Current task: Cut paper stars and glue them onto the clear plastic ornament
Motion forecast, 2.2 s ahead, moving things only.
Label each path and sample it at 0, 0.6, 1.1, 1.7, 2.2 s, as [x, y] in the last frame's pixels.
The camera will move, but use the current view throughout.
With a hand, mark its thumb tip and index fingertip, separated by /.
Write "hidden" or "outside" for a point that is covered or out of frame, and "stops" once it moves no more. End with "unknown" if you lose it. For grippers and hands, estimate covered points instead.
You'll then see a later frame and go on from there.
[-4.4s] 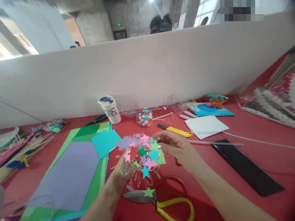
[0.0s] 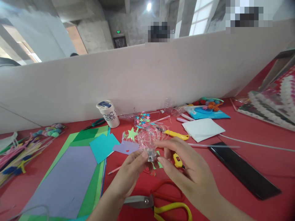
left hand: [148, 152]/[156, 154] [149, 152]/[158, 156] [152, 153]/[159, 161] [149, 156]/[155, 163] [148, 155]/[156, 158]
right hand: [162, 156]/[155, 148] [163, 153]/[159, 154] [160, 152]/[157, 159] [165, 155]/[163, 154] [161, 155]/[156, 159]

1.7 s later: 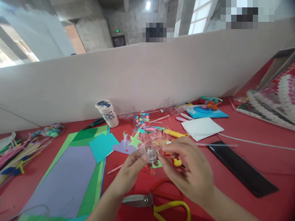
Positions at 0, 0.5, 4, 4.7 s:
clear plastic ornament with large paper stars: [147, 142] [147, 143] [142, 138] [146, 139]
left hand: [148, 155]/[154, 163] [148, 154]/[155, 157] [141, 152]/[143, 150] [149, 151]/[149, 153]
right hand: [164, 154]/[162, 154] [161, 155]/[155, 158] [146, 155]/[148, 154] [150, 155]/[155, 157]

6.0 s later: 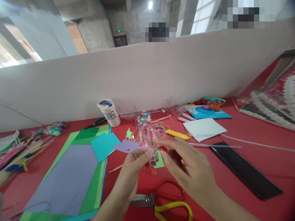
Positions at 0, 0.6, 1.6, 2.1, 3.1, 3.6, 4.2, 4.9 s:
clear plastic ornament with large paper stars: [149, 140] [145, 141] [146, 143] [145, 141] [146, 148] [144, 147] [143, 146] [148, 141]
left hand: [152, 151]/[156, 157] [152, 152]/[150, 148] stops
right hand: [163, 152]/[156, 146] [166, 150]/[160, 147] [168, 151]/[165, 156] [164, 152]/[169, 159] [167, 153]/[163, 155] [188, 169]/[175, 171] [182, 150]/[172, 137] [175, 148]/[171, 152]

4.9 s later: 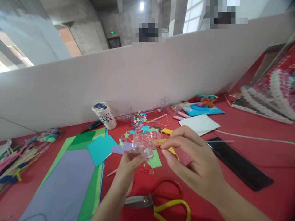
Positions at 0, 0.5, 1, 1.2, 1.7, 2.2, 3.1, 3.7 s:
left hand: [147, 153]/[147, 152] [146, 150]/[146, 146] [147, 150]/[147, 148] [148, 152]/[148, 154] [153, 157]/[156, 160] [144, 152]/[140, 148] [147, 151]/[146, 152] [145, 152]/[143, 152]
right hand: [167, 148]/[163, 151] [156, 152]/[149, 149] [153, 154]/[152, 158] [154, 153]/[151, 159] [159, 151]/[151, 154] [160, 151]/[155, 155] [155, 147]/[151, 147] [152, 150]/[149, 155]

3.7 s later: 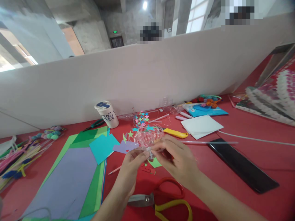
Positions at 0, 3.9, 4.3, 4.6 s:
right hand: [155, 149]/[153, 154] [163, 155]/[161, 159] [151, 153]/[152, 155] [155, 153]/[153, 156]

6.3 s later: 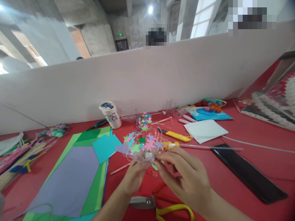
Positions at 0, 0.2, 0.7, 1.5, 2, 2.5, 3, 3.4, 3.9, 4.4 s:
clear plastic ornament with large paper stars: [145, 146] [143, 149] [142, 154] [144, 148] [145, 146] [143, 147] [136, 147] [129, 148] [130, 143] [129, 145]
left hand: [151, 163]/[152, 155] [149, 163]/[150, 161] [142, 165]/[139, 167] [152, 162]/[150, 158] [152, 160]/[152, 154] [152, 157]/[154, 154] [143, 161]/[149, 159] [139, 159]/[143, 158] [139, 156]/[142, 153] [138, 157]/[136, 155]
right hand: [160, 162]/[157, 163] [161, 161]/[162, 168] [160, 171]/[157, 172] [158, 166]/[150, 163] [158, 159]/[151, 156] [157, 154]/[151, 155] [149, 163]/[149, 171] [146, 162]/[144, 168] [147, 154]/[141, 157] [147, 162]/[141, 162]

